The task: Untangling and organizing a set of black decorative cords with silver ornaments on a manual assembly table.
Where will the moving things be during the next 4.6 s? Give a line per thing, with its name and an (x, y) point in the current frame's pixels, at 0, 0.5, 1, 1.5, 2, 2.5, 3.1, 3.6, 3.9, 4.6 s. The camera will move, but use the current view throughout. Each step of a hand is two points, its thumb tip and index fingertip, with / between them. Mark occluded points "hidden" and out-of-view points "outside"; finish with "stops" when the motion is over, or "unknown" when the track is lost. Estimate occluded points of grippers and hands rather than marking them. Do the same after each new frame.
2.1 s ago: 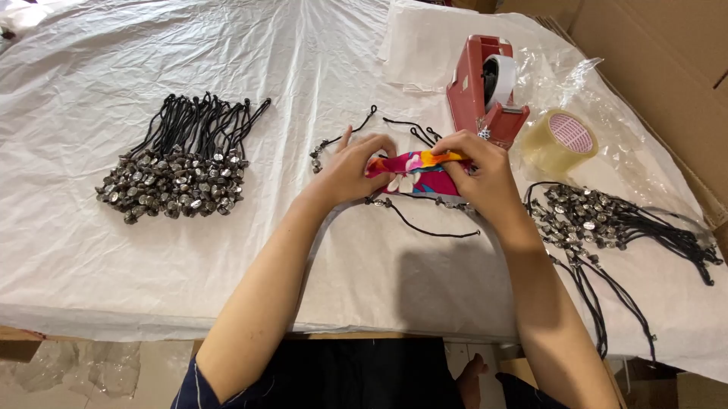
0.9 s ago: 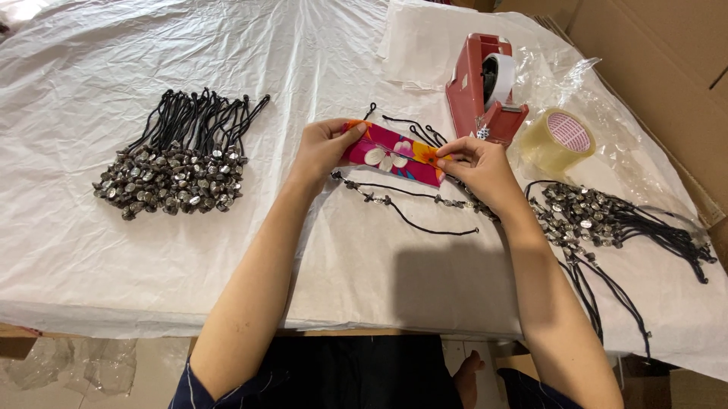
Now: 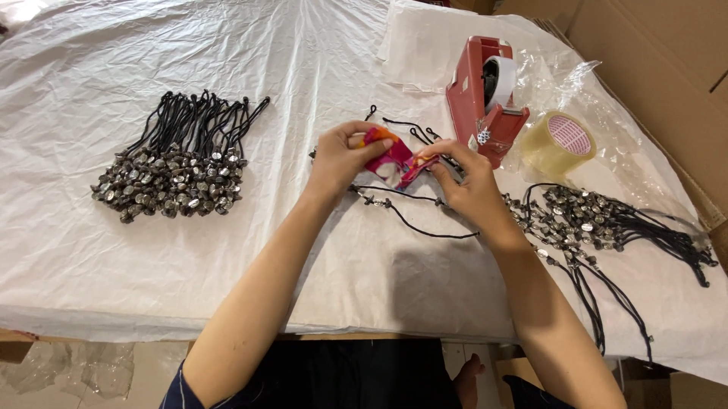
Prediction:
colorful floral cloth: (397, 160) (409, 176) (427, 149) (450, 139) (420, 147) (413, 162) (416, 179) (422, 175) (438, 164) (450, 148)
black cord with silver ornaments: (350, 189) (350, 189) (350, 189) (341, 182) (385, 173) (393, 176) (408, 188) (427, 191) (433, 184) (391, 177)
left hand: (394, 142)/(386, 130) (422, 159)/(416, 148) (384, 147)/(387, 140) (342, 132)/(338, 130) (394, 121)/(390, 117) (401, 133)/(397, 124) (426, 152)/(420, 141) (423, 147)/(419, 142) (419, 142)/(419, 140) (387, 116)/(390, 117)
right hand: (428, 163)/(421, 156) (413, 155)/(421, 136) (441, 143)/(445, 137) (456, 140)/(465, 130) (444, 147)/(434, 124) (437, 162)/(425, 143) (412, 185)/(411, 157) (421, 171)/(417, 166) (444, 146)/(433, 164) (466, 136)/(452, 134)

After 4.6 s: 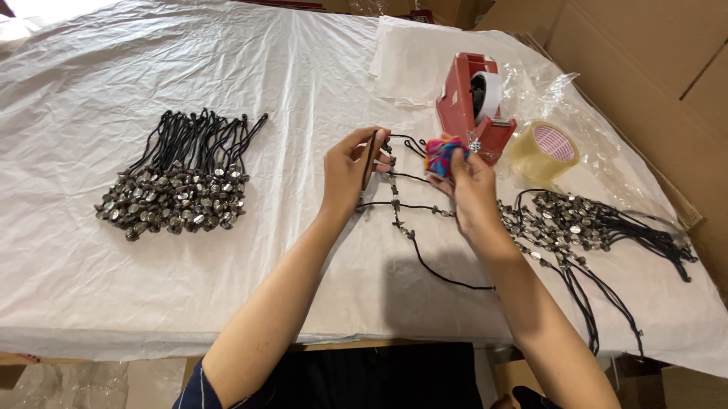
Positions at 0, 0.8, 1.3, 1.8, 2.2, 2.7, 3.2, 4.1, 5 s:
colorful floral cloth: (444, 158) (391, 181) (410, 169) (415, 165) (400, 175) (406, 184) (398, 181) (420, 165) (424, 150)
black cord with silver ornaments: (394, 187) (395, 196) (415, 196) (396, 181) (392, 176) (402, 183) (389, 178) (411, 176) (398, 171)
left hand: (384, 130)/(386, 130) (397, 144)/(390, 146) (387, 135)/(388, 138) (362, 120)/(367, 126) (359, 120)/(367, 127) (369, 123)/(378, 131) (331, 122)/(347, 128) (401, 176)/(383, 131) (392, 158)/(390, 144)
right hand: (458, 146)/(444, 145) (388, 183)/(384, 174) (412, 157)/(408, 185) (414, 155)/(404, 168) (401, 181)/(396, 172) (396, 187)/(394, 180) (390, 181)/(389, 184) (415, 159)/(409, 166) (442, 152)/(435, 138)

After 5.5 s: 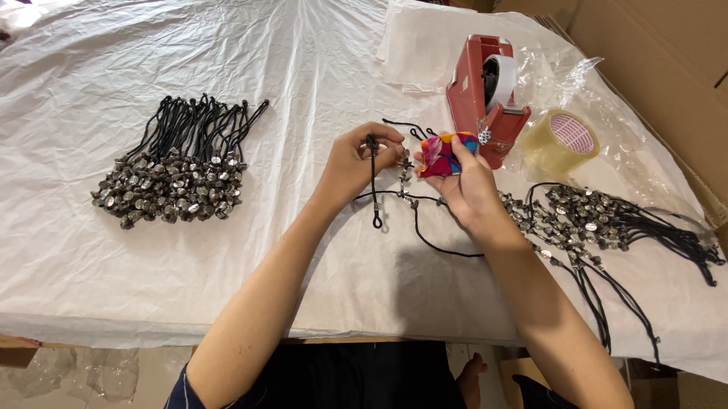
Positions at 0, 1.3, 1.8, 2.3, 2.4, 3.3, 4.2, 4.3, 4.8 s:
colorful floral cloth: (446, 155) (406, 177) (407, 169) (426, 154) (427, 154) (395, 176) (407, 167) (413, 165) (432, 152)
black cord with silver ornaments: (405, 166) (405, 166) (402, 157) (414, 148) (406, 149) (399, 137) (383, 160) (385, 164) (378, 158)
left hand: (402, 150)/(401, 136) (400, 152)/(395, 139) (393, 138)/(388, 129) (394, 133)/(390, 127) (384, 125)/(379, 120) (385, 121)/(377, 118) (385, 155)/(393, 123) (401, 150)/(408, 150) (406, 155)/(405, 151)
right hand: (453, 135)/(440, 136) (397, 177)/(394, 158) (404, 156)/(398, 164) (440, 141)/(417, 150) (444, 140)/(419, 143) (401, 166)/(381, 169) (402, 174)/(395, 147) (405, 171)/(402, 150) (431, 150)/(425, 138)

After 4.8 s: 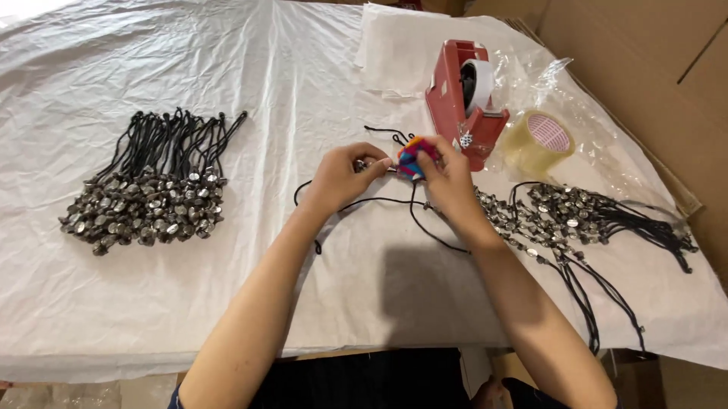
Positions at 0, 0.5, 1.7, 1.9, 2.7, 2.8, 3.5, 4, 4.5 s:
colorful floral cloth: (416, 157) (409, 161) (414, 154) (395, 165) (401, 178) (400, 176) (409, 171) (404, 174) (432, 157)
black cord with silver ornaments: (363, 165) (369, 164) (356, 152) (352, 154) (359, 173) (358, 176) (347, 179) (351, 179) (336, 190)
left hand: (391, 161)/(389, 157) (401, 162)/(402, 151) (372, 145)/(366, 138) (372, 144)/(366, 139) (388, 180)/(390, 170) (386, 183)/(388, 172) (384, 185)/(388, 156) (389, 170)/(381, 171) (349, 137)/(341, 143)
right hand: (415, 154)/(408, 143) (414, 154)/(401, 139) (419, 147)/(411, 148) (398, 164)/(391, 144) (405, 165)/(399, 186) (400, 164)/(396, 185) (400, 162)/(395, 165) (393, 174)/(386, 165) (422, 155)/(419, 153)

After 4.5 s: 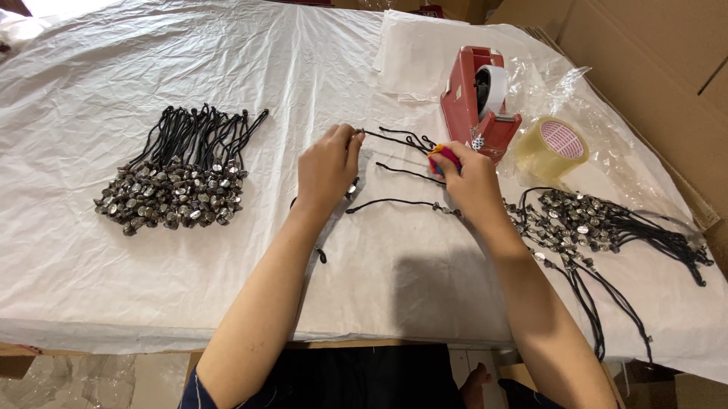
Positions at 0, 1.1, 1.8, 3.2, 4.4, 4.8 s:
colorful floral cloth: (444, 159) (436, 164) (428, 167) (414, 178) stops
black cord with silver ornaments: (349, 186) (353, 179) (351, 185) (350, 191) (365, 192) (366, 192)
left hand: (364, 137)/(357, 142) (396, 161)/(399, 154) (361, 124)/(359, 121) (343, 221)/(343, 214) (396, 163)/(401, 151) (399, 163)/(402, 154)
right hand: (434, 157)/(431, 155) (433, 153)/(426, 151) (424, 160)/(435, 132) (438, 146)/(433, 134) (415, 164)/(413, 154) (417, 167)/(420, 161)

